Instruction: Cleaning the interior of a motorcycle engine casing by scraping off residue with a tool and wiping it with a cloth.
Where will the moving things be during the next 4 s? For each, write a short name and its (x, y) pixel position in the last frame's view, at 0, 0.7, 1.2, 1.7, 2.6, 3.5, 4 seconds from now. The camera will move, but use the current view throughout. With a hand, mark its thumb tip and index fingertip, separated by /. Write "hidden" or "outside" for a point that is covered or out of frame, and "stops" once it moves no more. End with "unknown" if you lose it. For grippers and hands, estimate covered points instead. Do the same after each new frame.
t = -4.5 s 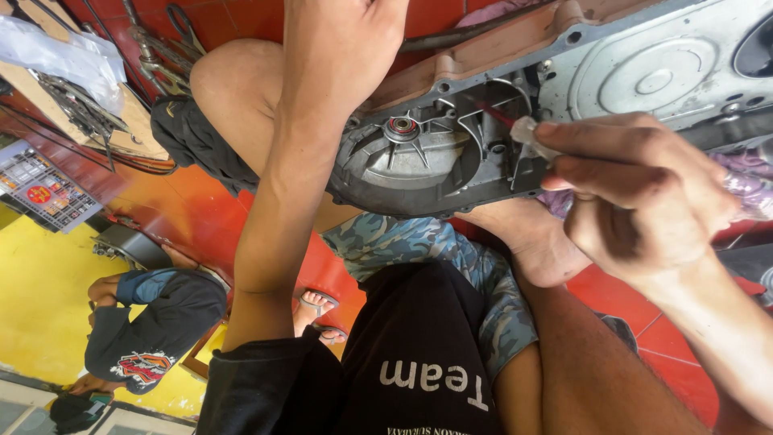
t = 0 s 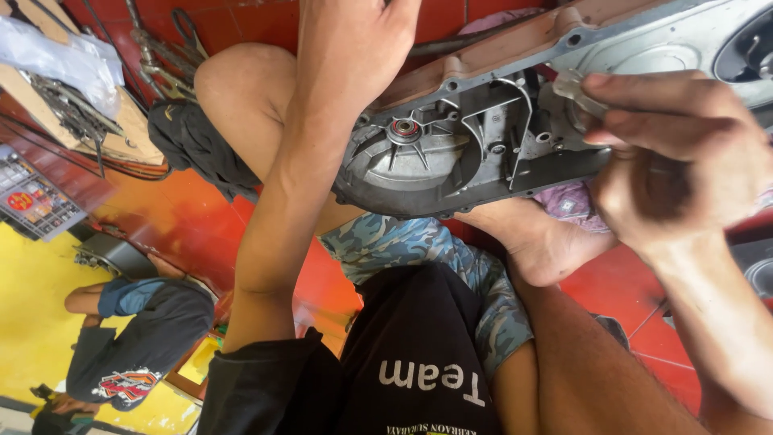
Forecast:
metal engine casing cover: (568, 109) (571, 110) (570, 112) (570, 114) (561, 115) (561, 118) (554, 123)
red screwdriver with clear handle: (586, 99) (642, 85) (633, 79) (633, 84) (631, 75) (634, 80) (617, 93)
right hand: (633, 116)/(632, 129) (695, 81)/(706, 69) (680, 74)/(712, 60) (683, 79)/(710, 66) (676, 58)/(704, 56) (658, 76)/(709, 69) (618, 96)/(686, 96)

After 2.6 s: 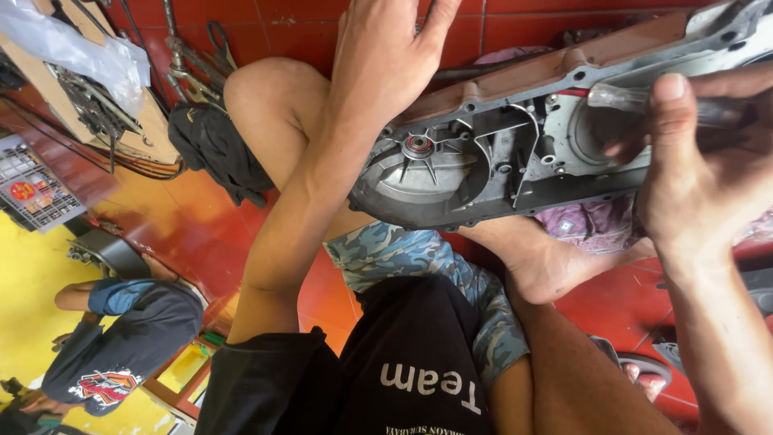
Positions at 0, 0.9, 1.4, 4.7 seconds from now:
metal engine casing cover: (568, 133) (568, 135) (562, 139) (484, 135)
red screwdriver with clear handle: (630, 101) (633, 105) (619, 115) (507, 156)
right hand: (670, 88)/(694, 89) (654, 103)/(699, 99) (619, 117)/(679, 120) (504, 158)/(509, 174)

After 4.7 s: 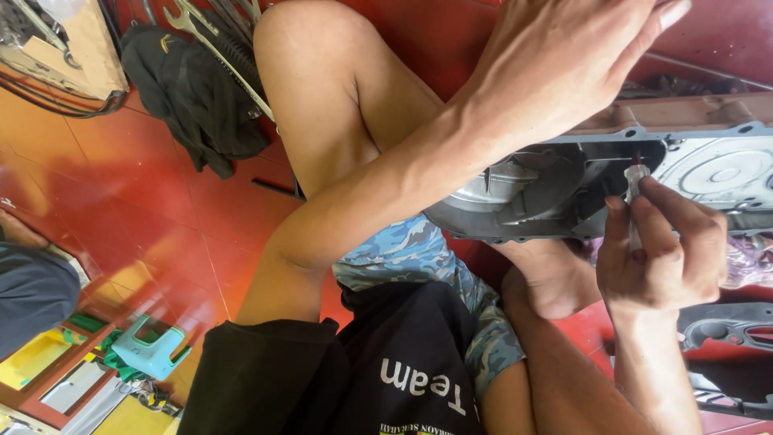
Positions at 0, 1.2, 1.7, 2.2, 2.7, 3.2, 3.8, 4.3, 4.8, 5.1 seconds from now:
metal engine casing cover: (664, 167) hidden (690, 179) (697, 177) (709, 203) (659, 213) (746, 192) outside outside outside
red screwdriver with clear handle: (635, 187) (631, 199) (699, 230) (680, 218) outside outside outside outside outside outside
right hand: (622, 187)/(641, 206) (621, 216)/(642, 230) (703, 264)/(713, 291) (679, 240)/(691, 259) outside outside outside outside outside outside

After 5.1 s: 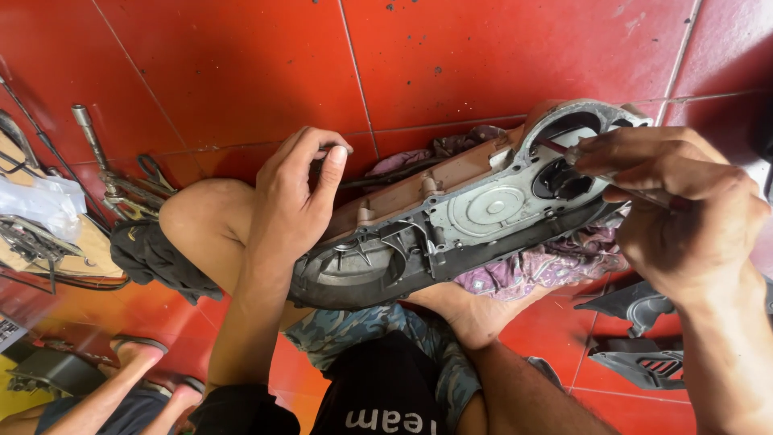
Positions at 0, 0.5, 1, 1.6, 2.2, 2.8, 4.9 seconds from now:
metal engine casing cover: (461, 215) (465, 210) (466, 207) (469, 200) (471, 200) (475, 202) (477, 233)
red screwdriver with clear handle: (598, 169) (577, 175) (628, 167) (621, 164) (625, 162) (607, 174) (705, 203)
left hand: (343, 151)/(343, 152) (345, 151)/(346, 151) (345, 151)/(348, 149) (347, 147)/(351, 147) (346, 149)/(350, 148) (350, 147)/(353, 147) (354, 159)/(355, 162)
right hand: (646, 187)/(634, 193) (614, 211)/(599, 229) (660, 191)/(673, 207) (653, 209)/(656, 211) (645, 201)/(656, 208) (643, 227)/(645, 220) (739, 233)/(719, 233)

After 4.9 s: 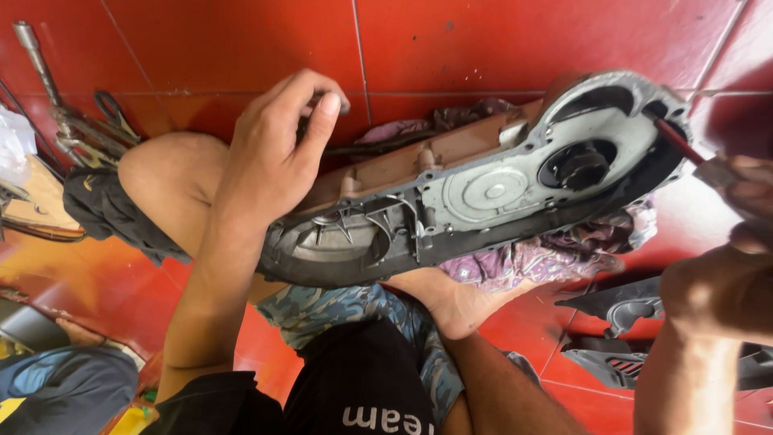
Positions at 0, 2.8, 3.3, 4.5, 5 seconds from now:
metal engine casing cover: (469, 193) (472, 173) (476, 171) stops
red screwdriver with clear handle: (719, 178) (692, 155) (645, 151) (645, 133) (626, 135)
left hand: (336, 100)/(338, 106) (352, 109)/(355, 109) (352, 108)/(358, 106) (351, 99)/(355, 101) (348, 100)/(355, 100)
right hand: (751, 212)/(730, 210) (706, 221)/(719, 195) (679, 179)/(668, 193) (682, 170)/(707, 175) (666, 186)/(681, 186)

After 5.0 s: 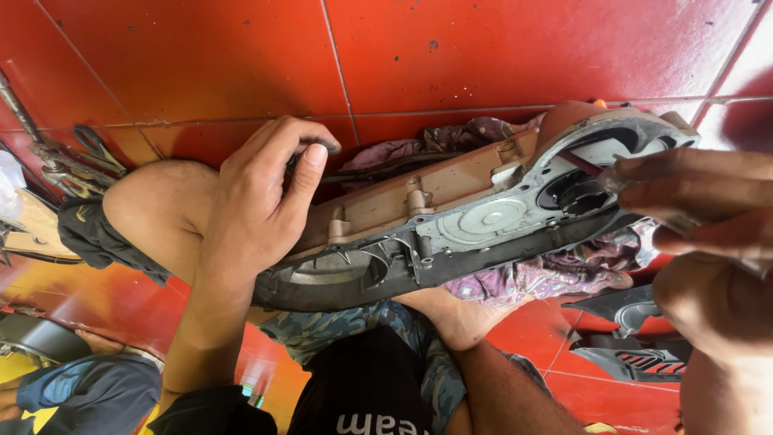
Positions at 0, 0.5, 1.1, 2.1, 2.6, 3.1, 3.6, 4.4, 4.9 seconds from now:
metal engine casing cover: (465, 217) (470, 219) (473, 209) (488, 206) (480, 225) (426, 319) (434, 303) (359, 359) (362, 229)
red screwdriver with clear handle: (622, 186) (750, 260) (742, 187) hidden hidden outside (714, 181) stops
left hand: (320, 150)/(329, 146) (306, 149)/(320, 147) (307, 143)/(320, 143) (321, 147)/(332, 142) (317, 166)/(327, 161) (296, 229)/(293, 217) (231, 327)/(254, 276) (103, 375)/(160, 341) (75, 260)/(132, 235)
right hand: (666, 234)/(682, 241) (741, 284)/outside (768, 244)/outside unknown

